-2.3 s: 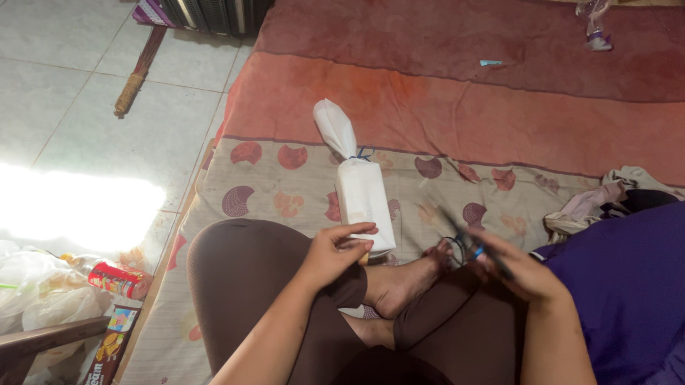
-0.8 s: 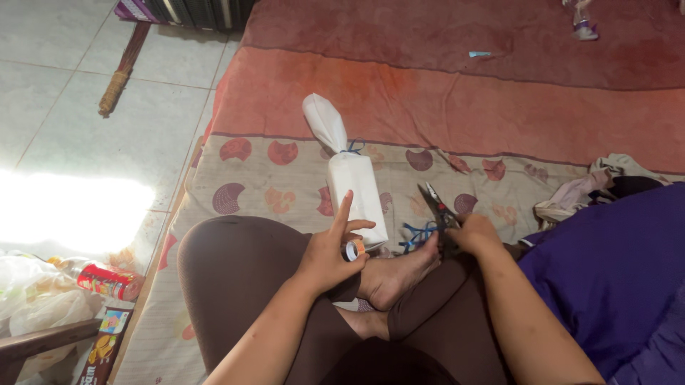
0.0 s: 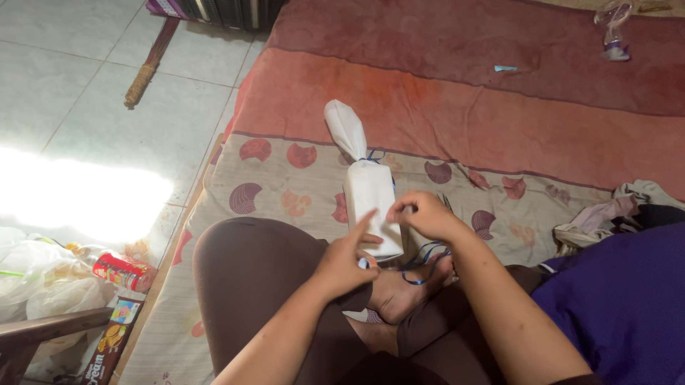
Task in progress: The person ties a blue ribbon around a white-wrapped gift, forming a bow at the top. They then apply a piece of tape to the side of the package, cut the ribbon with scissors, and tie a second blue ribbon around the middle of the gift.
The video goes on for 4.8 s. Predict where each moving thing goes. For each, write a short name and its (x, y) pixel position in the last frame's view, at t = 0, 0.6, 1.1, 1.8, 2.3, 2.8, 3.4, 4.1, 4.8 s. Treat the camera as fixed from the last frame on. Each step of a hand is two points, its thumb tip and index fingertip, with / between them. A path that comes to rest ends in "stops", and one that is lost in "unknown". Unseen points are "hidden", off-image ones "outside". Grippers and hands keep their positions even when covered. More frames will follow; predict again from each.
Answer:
white-wrapped gift with blue bow: (370, 190) (369, 192) (370, 191) (371, 189) (371, 190) (373, 189) (384, 163) (397, 189) (398, 192)
small tape roll: (364, 263) hidden hidden hidden hidden hidden (323, 207) stops
left hand: (371, 271)/(373, 213) (350, 229)/(352, 216) (365, 228)/(365, 198) (365, 227)/(364, 198) (366, 227)/(363, 197) (329, 204)/(314, 182) (385, 215)/(368, 192) (372, 225)/(367, 190) (367, 228)/(370, 191)
right hand: (392, 219)/(394, 215) (388, 201)/(375, 195) (386, 198)/(372, 200) (387, 219)/(378, 198) (384, 223)/(376, 199) (361, 226)/(401, 180) (372, 220)/(432, 192) (432, 232)/(435, 208) (403, 208)/(410, 208)

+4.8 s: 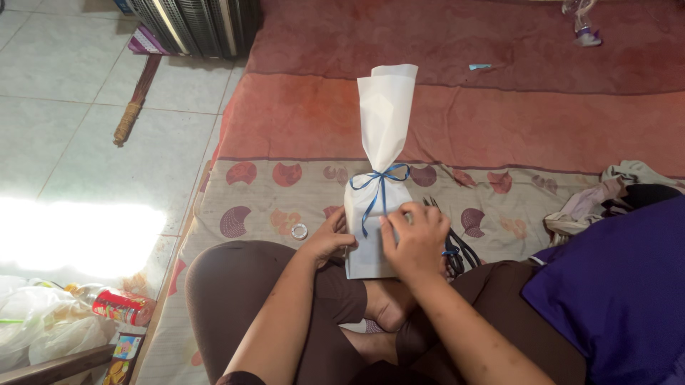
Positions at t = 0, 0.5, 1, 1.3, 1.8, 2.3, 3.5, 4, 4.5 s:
white-wrapped gift with blue bow: (378, 205) (384, 206) (404, 215) (414, 216) (406, 225) (400, 221) (392, 207) (365, 174) (348, 165)
black scissors: (456, 244) (456, 244) (456, 244) (456, 244) (456, 244) (446, 226) (475, 208) (468, 201) (468, 201)
length of blue ribbon: (449, 253) (449, 253) (449, 253) (449, 253) (449, 253) (449, 253) (449, 253) (420, 223) (384, 162)
left hand: (354, 242)/(355, 205) (355, 244)/(355, 201) (360, 267)/(362, 208) (361, 260)/(360, 186) (412, 229)/(426, 192) (397, 212)/(410, 177) (372, 264)/(351, 191) (361, 193)/(346, 182) (396, 237)/(402, 208)
right hand: (382, 221)/(390, 221) (379, 297)/(381, 295) (429, 212)/(450, 182) (436, 212)/(444, 194) (489, 200)/(478, 192) (448, 245)/(454, 229) (474, 220)/(479, 214) (437, 229)/(437, 224) (404, 238)/(404, 244)

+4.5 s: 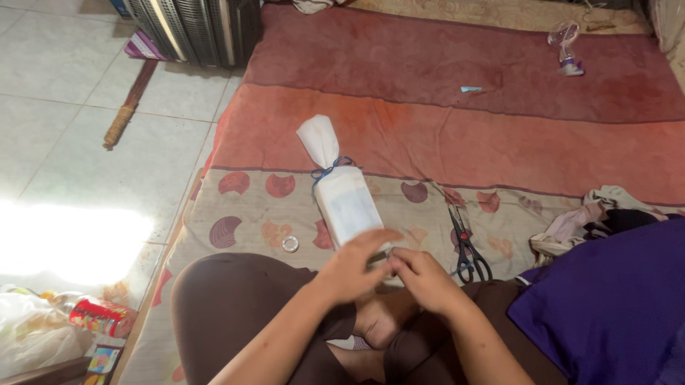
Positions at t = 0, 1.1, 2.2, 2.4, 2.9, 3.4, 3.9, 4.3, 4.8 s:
white-wrapped gift with blue bow: (341, 189) (336, 197) (362, 199) (361, 194) (358, 206) (349, 210) stops
length of blue ribbon: (385, 255) (246, 222) hidden hidden (379, 271) (382, 230) (387, 228) (372, 231) (365, 227)
left hand: (388, 263)/(394, 234) (217, 213)/(220, 221) (323, 216)/(360, 223) (316, 209)/(362, 213) (336, 223)/(346, 233) (321, 236)/(308, 248) (319, 232)/(324, 226) (359, 241)/(362, 232) (349, 246)/(349, 242)
right hand: (396, 263)/(395, 269) (348, 230)/(380, 190) (387, 240)/(399, 197) (379, 252)/(372, 237) (392, 242)/(387, 246) (386, 243)/(384, 247) (384, 244)/(379, 234) (356, 255)/(353, 245) (361, 245)/(358, 237)

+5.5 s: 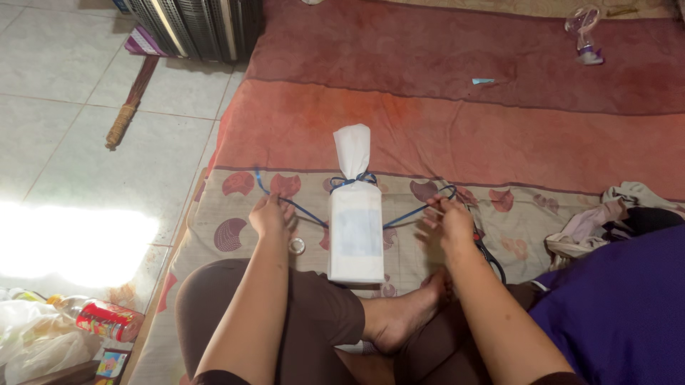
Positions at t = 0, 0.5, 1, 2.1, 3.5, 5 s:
length of blue ribbon: (401, 218) (376, 231) (364, 220) (362, 220) (372, 221) (364, 223)
left hand: (278, 195)/(281, 194) (352, 218)/(355, 213) (366, 211)/(367, 205) (365, 232)/(366, 210) (355, 220)/(354, 221) (360, 222)/(355, 223)
right hand: (445, 199)/(437, 197) (399, 225)/(392, 218) (370, 223)/(370, 216) (370, 224)/(366, 224) (387, 216)/(388, 223) (370, 226)/(376, 227)

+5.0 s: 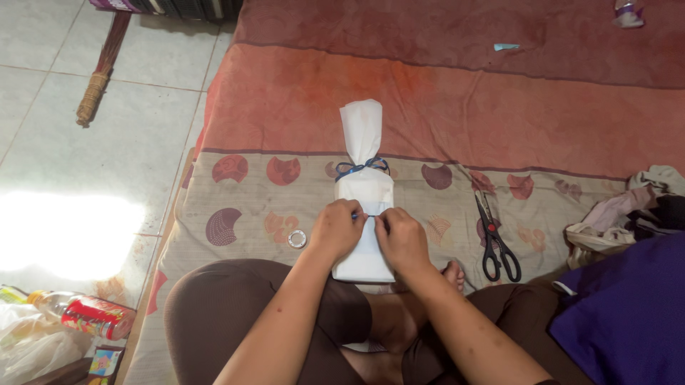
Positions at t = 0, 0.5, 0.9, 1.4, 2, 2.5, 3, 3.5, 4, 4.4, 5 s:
left hand: (366, 215)/(360, 215) (371, 206)/(371, 212) (367, 206)/(367, 207) (366, 203)/(369, 202) (366, 214)/(368, 211) (365, 212)/(368, 205) (365, 210)/(365, 199) (358, 201)/(359, 194) (364, 211)/(363, 198) (363, 208)/(362, 196) (359, 212)/(351, 192)
right hand: (377, 220)/(383, 221) (379, 219)/(384, 219) (377, 221)/(380, 222) (396, 198)/(390, 204) (378, 217)/(375, 210) (415, 205)/(409, 201) (383, 218)/(386, 218) (375, 219)/(378, 218) (377, 207)/(371, 210) (377, 206)/(373, 208) (370, 214)/(367, 210)

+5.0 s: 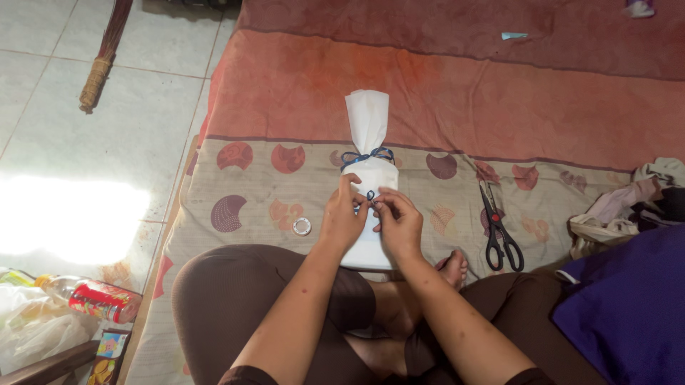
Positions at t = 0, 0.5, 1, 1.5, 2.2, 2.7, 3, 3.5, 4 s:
left hand: (365, 203)/(357, 183) (367, 207)/(368, 190) (367, 206)/(364, 189) (368, 207)/(370, 202) (372, 211)/(370, 209) (358, 212)/(360, 202) (360, 211)/(353, 205) (359, 205)/(359, 200) (372, 203)/(371, 189)
right hand: (377, 205)/(373, 202) (373, 205)/(371, 201) (377, 207)/(375, 202) (377, 206)/(378, 204) (378, 209)/(379, 208) (387, 203)/(395, 185) (396, 198)/(401, 187) (395, 205)/(397, 202) (399, 199)/(400, 198)

